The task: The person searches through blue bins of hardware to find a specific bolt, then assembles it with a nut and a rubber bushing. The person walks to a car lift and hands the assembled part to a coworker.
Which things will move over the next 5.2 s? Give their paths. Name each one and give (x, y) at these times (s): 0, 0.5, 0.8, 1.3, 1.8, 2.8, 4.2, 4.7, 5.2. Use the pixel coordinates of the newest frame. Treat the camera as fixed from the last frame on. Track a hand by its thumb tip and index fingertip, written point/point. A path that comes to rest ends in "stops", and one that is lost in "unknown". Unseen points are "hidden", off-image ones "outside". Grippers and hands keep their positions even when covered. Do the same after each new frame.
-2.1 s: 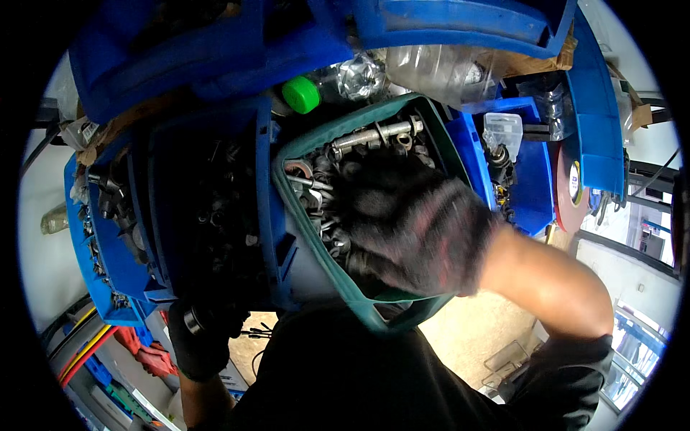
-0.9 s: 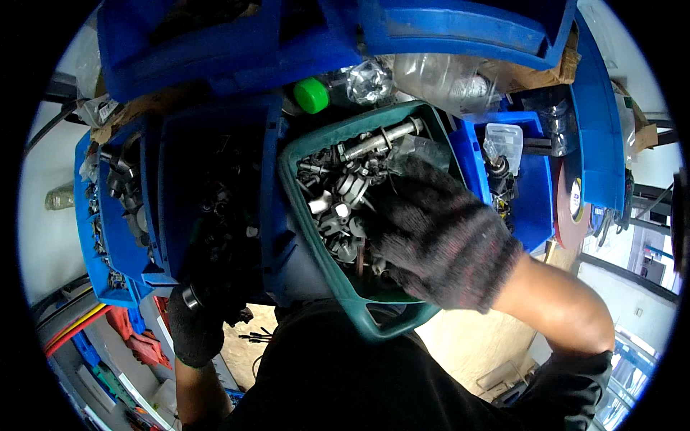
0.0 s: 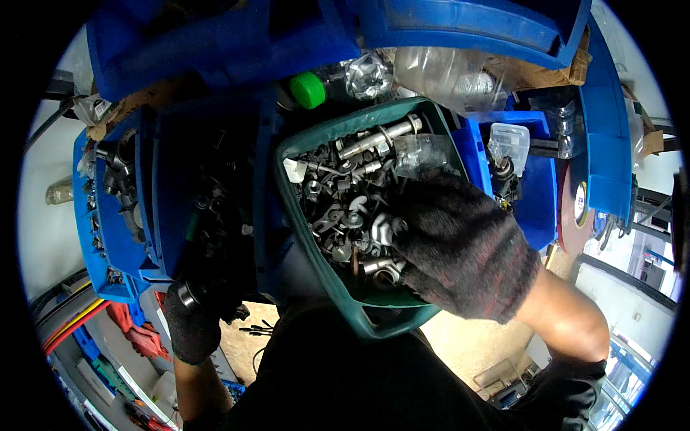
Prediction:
metal ball joint with threaded stud: (190, 294) (193, 289) (190, 294) (191, 300) (196, 302) (231, 301) (231, 300) (228, 305) (233, 306)
left hand: (217, 290)/(217, 275) (221, 286)/(218, 266) (220, 289)/(221, 278) (224, 289)/(223, 280) (227, 296)/(222, 278) (249, 306)/(244, 281) (253, 304)/(243, 280) (247, 313)/(240, 283) (249, 319)/(241, 288)
right hand: (412, 274)/(406, 235) (404, 266)/(392, 219) (347, 235)/(326, 212) (407, 282)/(384, 236) (405, 279)/(394, 234) (356, 162)/(346, 149) (371, 164)/(369, 144) (377, 171)/(377, 143) (375, 227)/(361, 205)

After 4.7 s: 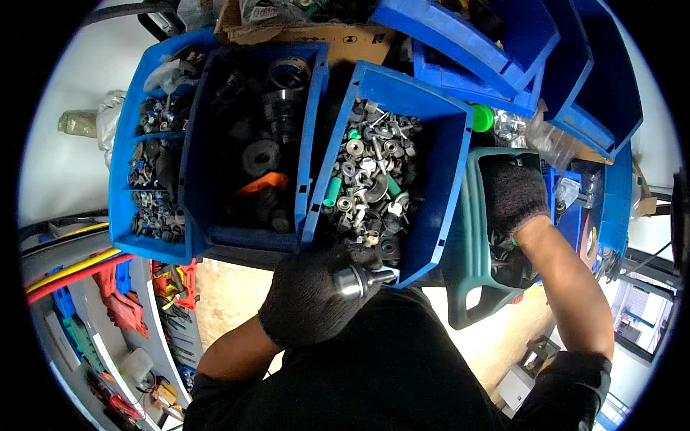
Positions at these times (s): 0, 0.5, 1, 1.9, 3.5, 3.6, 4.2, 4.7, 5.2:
metal ball joint with threaded stud: (355, 281) (358, 283) (417, 347) (291, 346) (259, 270) (256, 268) (260, 276) stops
left hand: (380, 290)/(379, 258) (373, 297)/(376, 264) (422, 360)/(433, 335) (301, 359)/(308, 338) (276, 297)/(279, 263) (274, 296)/(280, 262) (280, 301)/(286, 267) (277, 299)/(285, 267) (275, 299)/(279, 267)
right hand: (482, 190)/(480, 170) (510, 225)/(509, 208) (439, 367)/(448, 360) (316, 370)/(324, 358) (384, 246)/(368, 238) (366, 234)/(349, 226) (383, 217)/(362, 199) (435, 169)/(426, 165) (397, 195)/(380, 192)

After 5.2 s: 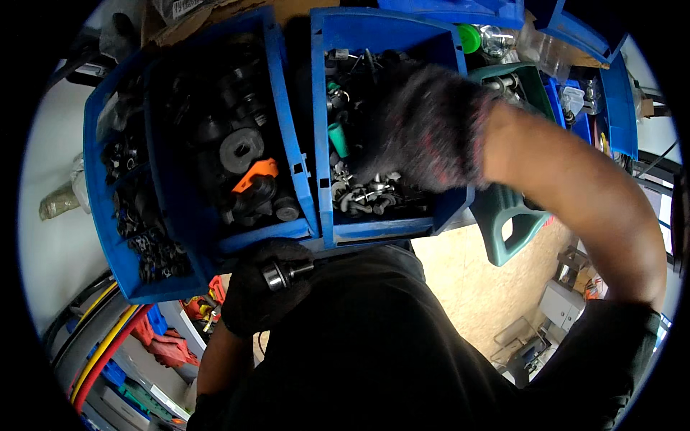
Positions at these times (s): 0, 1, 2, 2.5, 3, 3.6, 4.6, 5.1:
metal ball joint with threaded stud: (279, 275) (276, 274) (277, 271) (323, 295) (437, 316) (450, 313) (441, 301) (431, 298)
left hand: (306, 290)/(300, 256) (299, 290)/(295, 256) (287, 287)/(290, 250) (354, 311)/(353, 267) (392, 303)/(417, 278) (374, 159)/(384, 153) (314, 131)/(338, 108) (383, 122)/(406, 120)
right hand: (403, 143)/(383, 144) (385, 82)/(365, 80) (391, 119)/(371, 109) (403, 330)/(404, 259) (412, 313)/(410, 272) (412, 334)/(418, 307) (417, 310)/(419, 301) (408, 310)/(410, 295)

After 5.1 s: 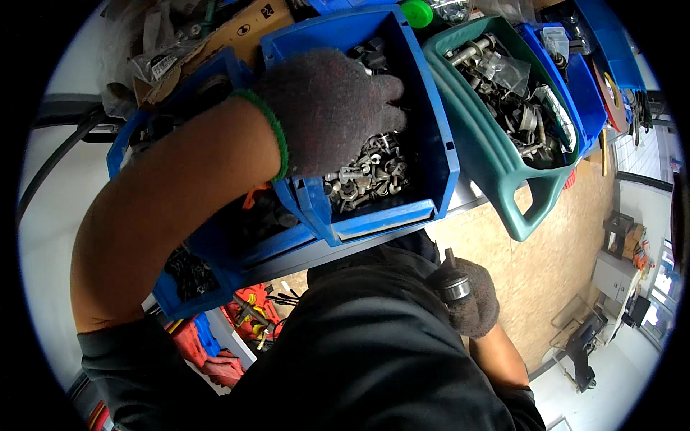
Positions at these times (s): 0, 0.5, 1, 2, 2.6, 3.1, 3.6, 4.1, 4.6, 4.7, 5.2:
metal ball joint with threaded stud: (455, 284) (457, 286) (448, 283) (450, 282) (401, 252) (412, 240) (412, 238) (418, 235) (417, 240) stops
blue bin of bolts and washers: (364, 124) (364, 124) (364, 124) (364, 124) (354, 129) (352, 128) (351, 125) (358, 122) (350, 123) stops
left hand: (355, 118)/(380, 110) (288, 116)/(322, 92) (328, 144)/(343, 132) (304, 110)/(328, 102) (305, 134)/(307, 132) (317, 113)/(332, 110) (342, 120)/(343, 111) (331, 191)/(343, 172) (339, 186)/(350, 153) (347, 208)/(353, 174) (318, 113)/(322, 106)
right hand: (432, 300)/(433, 285) (438, 303)/(436, 287) (435, 300)/(429, 285) (440, 299)/(431, 285) (389, 276)/(400, 218) (391, 262)/(396, 197) (389, 259)/(400, 193) (392, 256)/(403, 207) (389, 258)/(400, 209) (390, 261)/(400, 194) (390, 258)/(399, 195)

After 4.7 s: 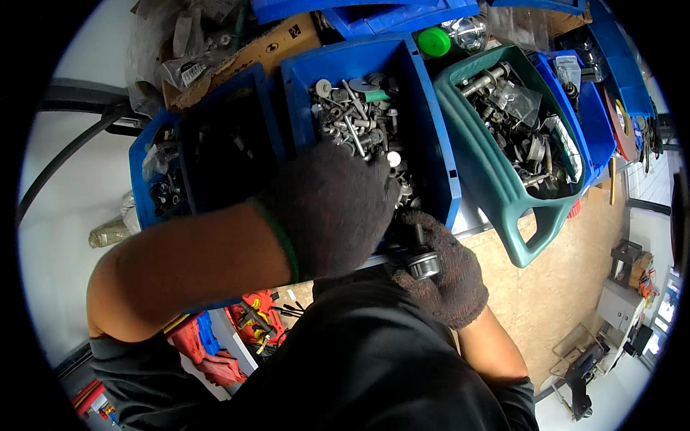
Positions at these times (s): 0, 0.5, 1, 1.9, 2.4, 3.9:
metal ball joint with threaded stud: (423, 261) (420, 262) (413, 263) (422, 265) (417, 263) (420, 275)
left hand: (362, 224)/(371, 193) (343, 132)/(347, 125) (346, 171)/(376, 152) (370, 208)/(377, 176) (343, 131)/(344, 121) (372, 204)/(366, 173)
right hand: (396, 278)/(412, 216) (397, 275)/(412, 217) (391, 279)/(406, 221) (392, 275)/(409, 229) (390, 272)/(408, 224) (393, 284)/(402, 240)

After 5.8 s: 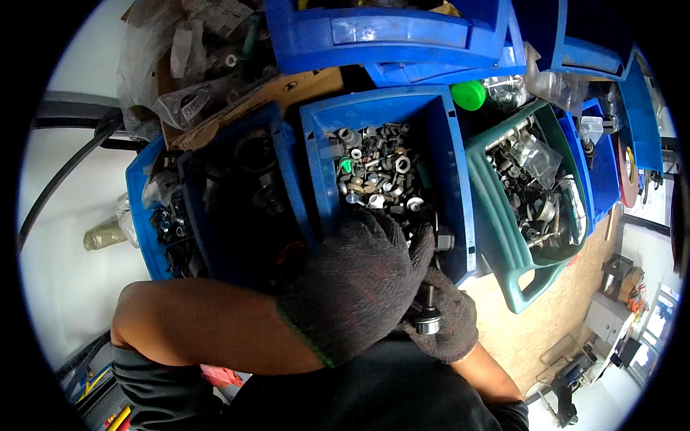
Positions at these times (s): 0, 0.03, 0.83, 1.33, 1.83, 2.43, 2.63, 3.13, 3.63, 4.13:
metal ball joint with threaded stud: (427, 318) (426, 317) (424, 315) (422, 321) (421, 319) (432, 315) (435, 308) (469, 297) (370, 365) (360, 381)
blue bin of bolts and washers: (388, 189) (391, 186) (391, 192) (390, 193) (384, 193) (380, 200) (381, 211) (374, 244) (372, 249) (372, 249)
left hand: (402, 260)/(406, 223) (400, 260)/(407, 222) (375, 242)/(366, 228) (383, 194)/(387, 174) (367, 235)/(373, 203) (374, 254)/(369, 209) (395, 278)/(392, 229) (361, 355)/(352, 334) (222, 358)/(218, 353) (155, 273)/(150, 261)
right hand: (399, 324)/(410, 284) (400, 323)/(410, 286) (396, 319)/(408, 282) (395, 326)/(407, 290) (398, 323)/(409, 294) (405, 321)/(415, 283) (408, 316)/(420, 280) (435, 313)/(438, 258) (339, 376)/(345, 334) (329, 385)/(337, 347)

